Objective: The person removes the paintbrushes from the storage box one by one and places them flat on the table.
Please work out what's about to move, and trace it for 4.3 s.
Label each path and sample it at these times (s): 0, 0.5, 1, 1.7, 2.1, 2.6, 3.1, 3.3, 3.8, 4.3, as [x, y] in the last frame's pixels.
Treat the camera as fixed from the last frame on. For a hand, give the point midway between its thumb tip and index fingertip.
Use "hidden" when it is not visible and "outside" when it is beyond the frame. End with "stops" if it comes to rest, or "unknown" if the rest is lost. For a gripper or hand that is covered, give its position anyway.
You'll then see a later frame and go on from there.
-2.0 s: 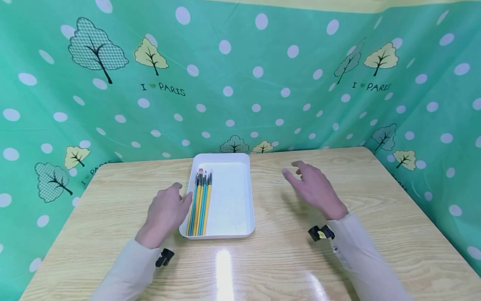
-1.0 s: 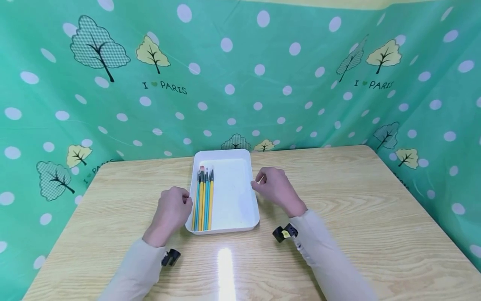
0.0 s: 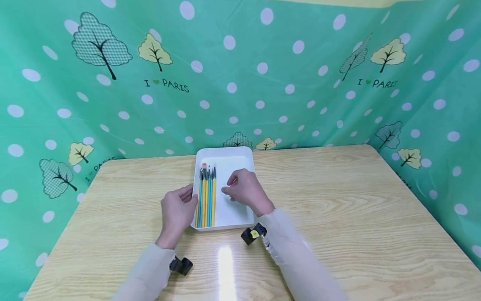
yellow paintbrush: [214, 195] [214, 194] [214, 194] [214, 194] [218, 194] [221, 193] [222, 192] [224, 191] [230, 187] [239, 183]
right hand: [221, 191] [214, 192] [213, 197] [212, 197] [212, 198] [215, 198] [217, 194] [220, 193] [226, 187] [236, 182]

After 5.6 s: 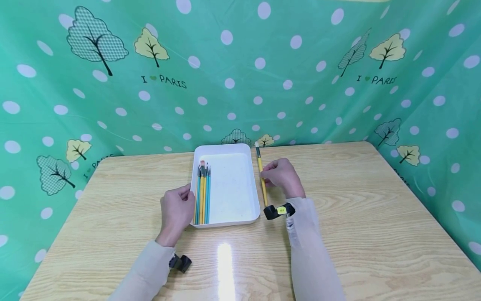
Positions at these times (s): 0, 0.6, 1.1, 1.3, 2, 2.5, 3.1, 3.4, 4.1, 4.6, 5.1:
right hand: [261, 176] [262, 179] [262, 181] [262, 181] [264, 181] [263, 181] [264, 181] [264, 181] [262, 174] [253, 172] [240, 174]

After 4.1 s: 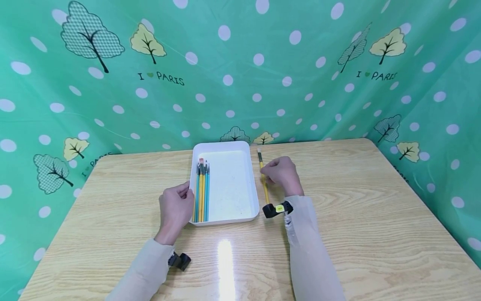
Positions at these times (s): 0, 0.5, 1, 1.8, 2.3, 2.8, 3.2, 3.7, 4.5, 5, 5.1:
thin teal paintbrush: [208, 192] [208, 192] [208, 192] [208, 192] [208, 192] [208, 192] [209, 192] [212, 192] [216, 190] [218, 187] [219, 186]
right hand: [261, 172] [252, 169] [239, 172] [213, 186] [205, 194] [204, 197] [203, 198] [207, 198] [210, 194] [213, 189] [214, 187]

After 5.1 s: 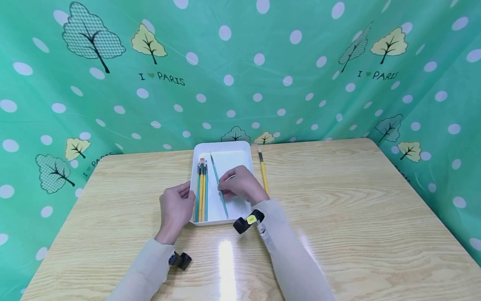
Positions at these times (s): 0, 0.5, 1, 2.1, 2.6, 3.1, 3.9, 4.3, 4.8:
thin teal paintbrush: [219, 186] [227, 180] [235, 176] [260, 173] [268, 171] [274, 174] [275, 178] stops
right hand: [215, 187] [222, 180] [231, 174] [257, 168] [265, 169] [272, 172] [274, 177] stops

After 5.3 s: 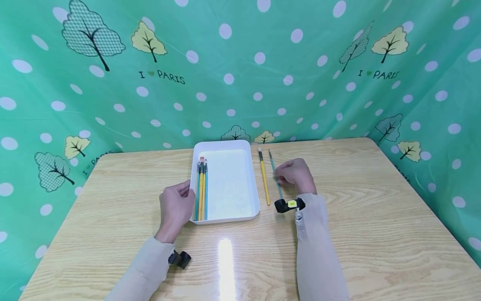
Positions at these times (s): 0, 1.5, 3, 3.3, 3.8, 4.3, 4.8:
right hand: [274, 174] [236, 170] [202, 194] [201, 194] [204, 195] [207, 197] [210, 191]

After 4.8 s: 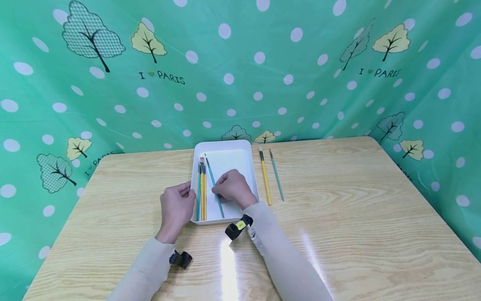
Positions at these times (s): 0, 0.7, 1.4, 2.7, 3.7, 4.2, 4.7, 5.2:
teal paintbrush: [214, 186] [218, 181] [225, 178] [248, 172] [267, 171] [276, 171] [282, 171] [286, 172]
right hand: [211, 191] [214, 184] [221, 181] [245, 171] [264, 168] [273, 168] [281, 169] [285, 171]

